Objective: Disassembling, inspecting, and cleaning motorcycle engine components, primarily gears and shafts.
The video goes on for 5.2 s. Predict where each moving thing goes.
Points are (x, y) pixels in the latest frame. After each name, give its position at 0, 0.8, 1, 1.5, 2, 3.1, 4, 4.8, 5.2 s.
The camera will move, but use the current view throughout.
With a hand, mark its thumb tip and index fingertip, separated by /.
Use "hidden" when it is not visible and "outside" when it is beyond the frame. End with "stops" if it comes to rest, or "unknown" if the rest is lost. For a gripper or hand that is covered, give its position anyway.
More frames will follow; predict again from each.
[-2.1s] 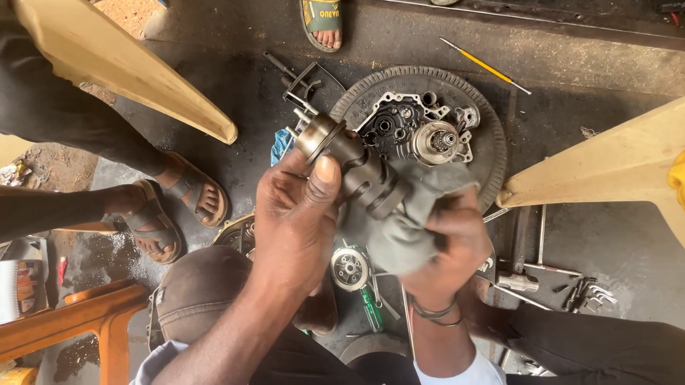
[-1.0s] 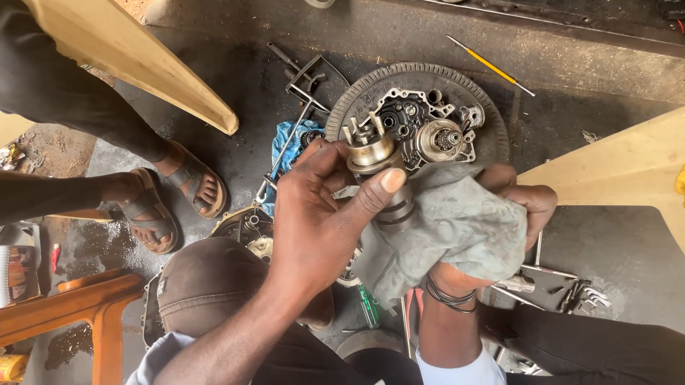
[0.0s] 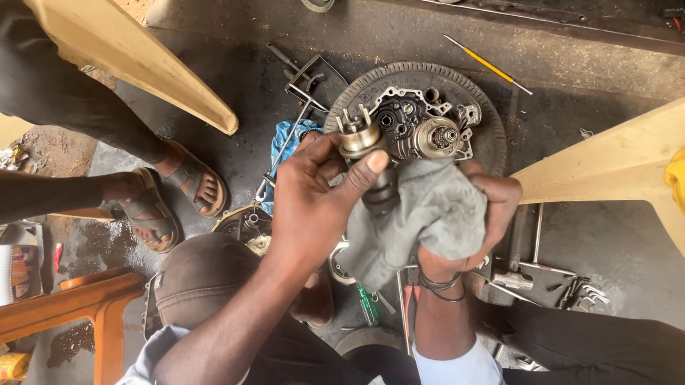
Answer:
metal gear shift drum: (368, 160) (350, 181) (369, 177) (374, 167) (375, 159) (372, 170) (373, 168) (363, 166) (369, 173)
grey cleaning rag: (420, 219) (409, 210) (426, 212) (439, 223) (422, 221) (424, 219) (425, 222) (400, 237) (437, 222)
left hand: (380, 163)/(374, 140) (341, 168)/(351, 168) (361, 165)/(367, 165) (357, 161)/(367, 155) (381, 161)/(384, 160) (365, 160)/(366, 151) (366, 162)/(366, 130) (388, 163)/(357, 142) (366, 165)/(358, 128)
right hand: (450, 213)/(469, 187) (426, 182)/(419, 167) (446, 193)/(433, 172) (470, 206)/(474, 186) (427, 210)/(423, 192) (465, 221)/(442, 184) (469, 232)/(451, 192) (397, 240)/(414, 205) (487, 228)/(466, 190)

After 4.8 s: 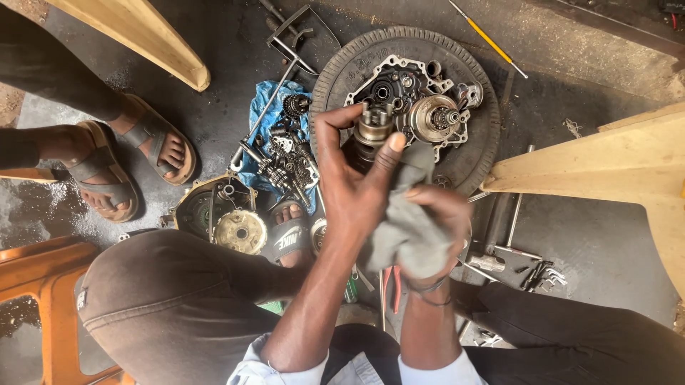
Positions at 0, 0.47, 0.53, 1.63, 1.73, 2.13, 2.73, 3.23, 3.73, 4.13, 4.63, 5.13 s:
metal gear shift drum: (370, 139) (378, 147) (387, 150) (367, 151) (372, 151) (368, 146) (370, 142) (371, 153) (374, 136) (358, 142) (344, 150) (353, 149)
grey cleaning rag: (407, 219) (446, 205) (450, 204) (433, 213) (438, 210) (428, 211) (420, 217) (444, 208) (419, 210) (403, 216) (400, 210) (419, 203)
left hand: (401, 138)/(365, 111) (377, 138)/(366, 94) (389, 137)/(377, 96) (356, 126)/(348, 92) (366, 130)/(363, 96) (386, 130)/(375, 97) (395, 137)/(380, 99) (374, 127)/(364, 90) (404, 143)/(370, 98) (394, 135)/(353, 126) (379, 144)/(341, 136) (365, 136)/(350, 126)
right hand: (407, 224)/(422, 186) (503, 215)/(477, 172) (496, 206)/(473, 172) (482, 220)/(485, 156) (506, 221)/(487, 155) (480, 212)/(466, 156) (454, 189)/(445, 144) (509, 184)/(478, 147) (432, 191)/(445, 145) (388, 209)/(408, 159) (400, 207)/(410, 152) (432, 193)/(434, 148)

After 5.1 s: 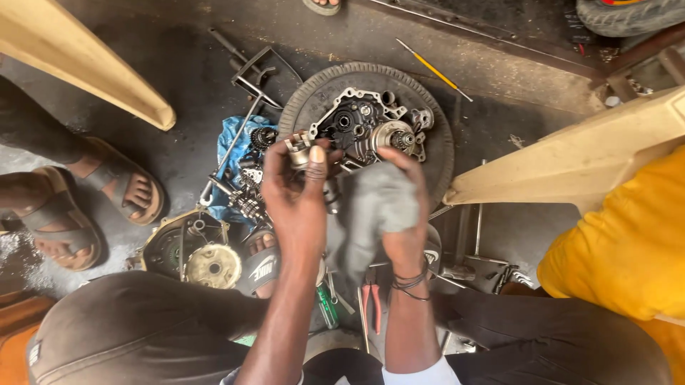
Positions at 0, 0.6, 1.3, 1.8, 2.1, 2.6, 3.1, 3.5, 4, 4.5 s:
metal gear shift drum: (310, 168) (290, 156) (253, 176) (218, 132) (225, 129) (242, 127) (238, 134) stops
grey cleaning rag: (375, 212) (361, 215) (386, 194) (369, 199) (364, 197) (360, 198) (368, 185) (349, 142) (354, 133) (345, 146)
left hand: (321, 155)/(307, 147) (311, 149)/(291, 138) (271, 177)/(245, 173) (229, 134)/(215, 122) (227, 127)/(222, 117) (239, 139)/(238, 120) (307, 106)/(302, 95) (329, 100)/(326, 93) (329, 103)/(325, 97) (331, 104)/(326, 101)
right hand: (384, 202)/(384, 161) (391, 188)/(385, 172) (415, 167)/(415, 160) (382, 181)/(380, 177) (381, 180)/(379, 176) (380, 181)/(377, 176) (388, 175)/(385, 164) (354, 135)/(368, 109) (347, 130)/(356, 103) (346, 130)/(340, 119)

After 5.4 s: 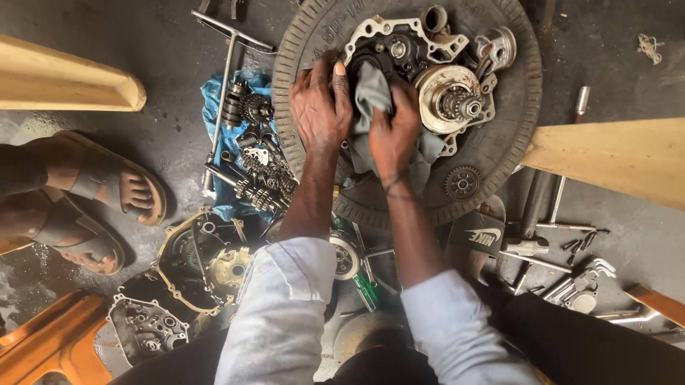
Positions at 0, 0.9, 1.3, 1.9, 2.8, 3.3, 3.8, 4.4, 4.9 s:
grey cleaning rag: (377, 118) (387, 103) (388, 97) (387, 97) (390, 99) (382, 113) (380, 125) stops
right hand: (375, 95)/(373, 85) (371, 88)/(391, 46) (371, 76)/(394, 38) (371, 76)/(387, 46) (361, 79)/(390, 51) (368, 102)/(360, 56) (359, 98)/(352, 84) (361, 87)/(353, 81) (364, 84)/(360, 79)

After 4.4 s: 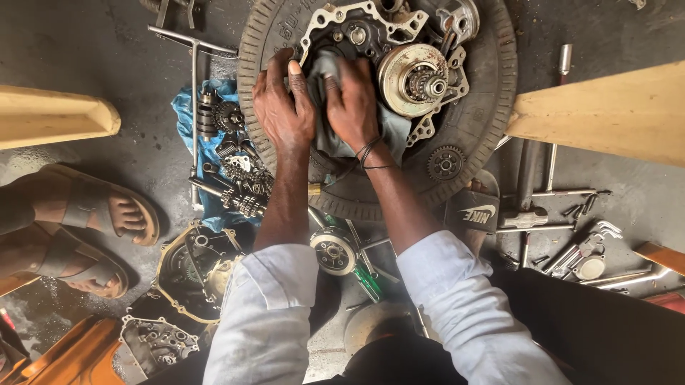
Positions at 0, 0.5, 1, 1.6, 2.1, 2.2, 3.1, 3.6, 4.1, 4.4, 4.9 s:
grey cleaning rag: (348, 112) (348, 113) (357, 117) (359, 115) (360, 121) (359, 131) (348, 132) (351, 130) (355, 129) (351, 131) (348, 133)
right hand: (328, 76)/(319, 72) (330, 74)/(326, 68) (315, 84)/(324, 60) (326, 75)/(337, 47) (329, 81)/(329, 68) (341, 94)/(335, 95) (328, 80)/(335, 34) (337, 86)/(340, 65) (325, 72)/(337, 85) (327, 56)/(331, 41) (334, 45)/(328, 39)

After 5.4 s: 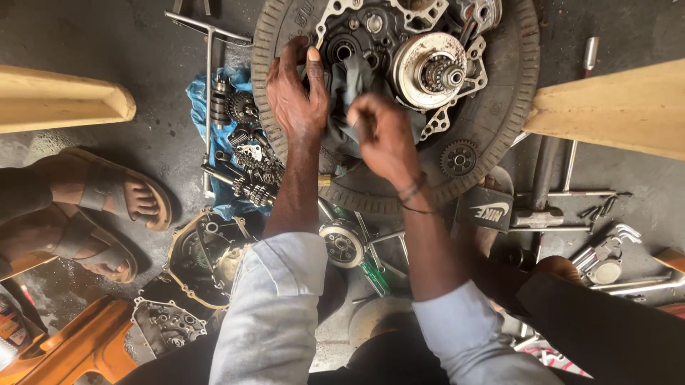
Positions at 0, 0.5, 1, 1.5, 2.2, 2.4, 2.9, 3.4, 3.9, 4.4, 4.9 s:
grey cleaning rag: (353, 102) (362, 124) (362, 127) (364, 136) (361, 165) (368, 184) (384, 179) (390, 175) (382, 170) (375, 168) (383, 74)
left hand: (313, 49)/(304, 40) (308, 50)/(300, 38) (317, 52)/(304, 39) (315, 53)/(305, 41) (316, 53)/(308, 43) (312, 42)/(305, 33) (316, 41)/(300, 25) (323, 35)/(307, 21) (320, 33)/(311, 24) (328, 29)/(315, 18) (317, 28)/(304, 17)
right hand: (355, 118)/(351, 114) (340, 41)/(342, 26) (343, 32)/(341, 28) (359, 210)/(353, 205) (357, 179)/(351, 158) (365, 170)/(369, 165) (415, 161)/(424, 158) (403, 162)/(419, 159) (401, 161)/(402, 141) (394, 169)/(391, 156) (411, 75)/(416, 58)

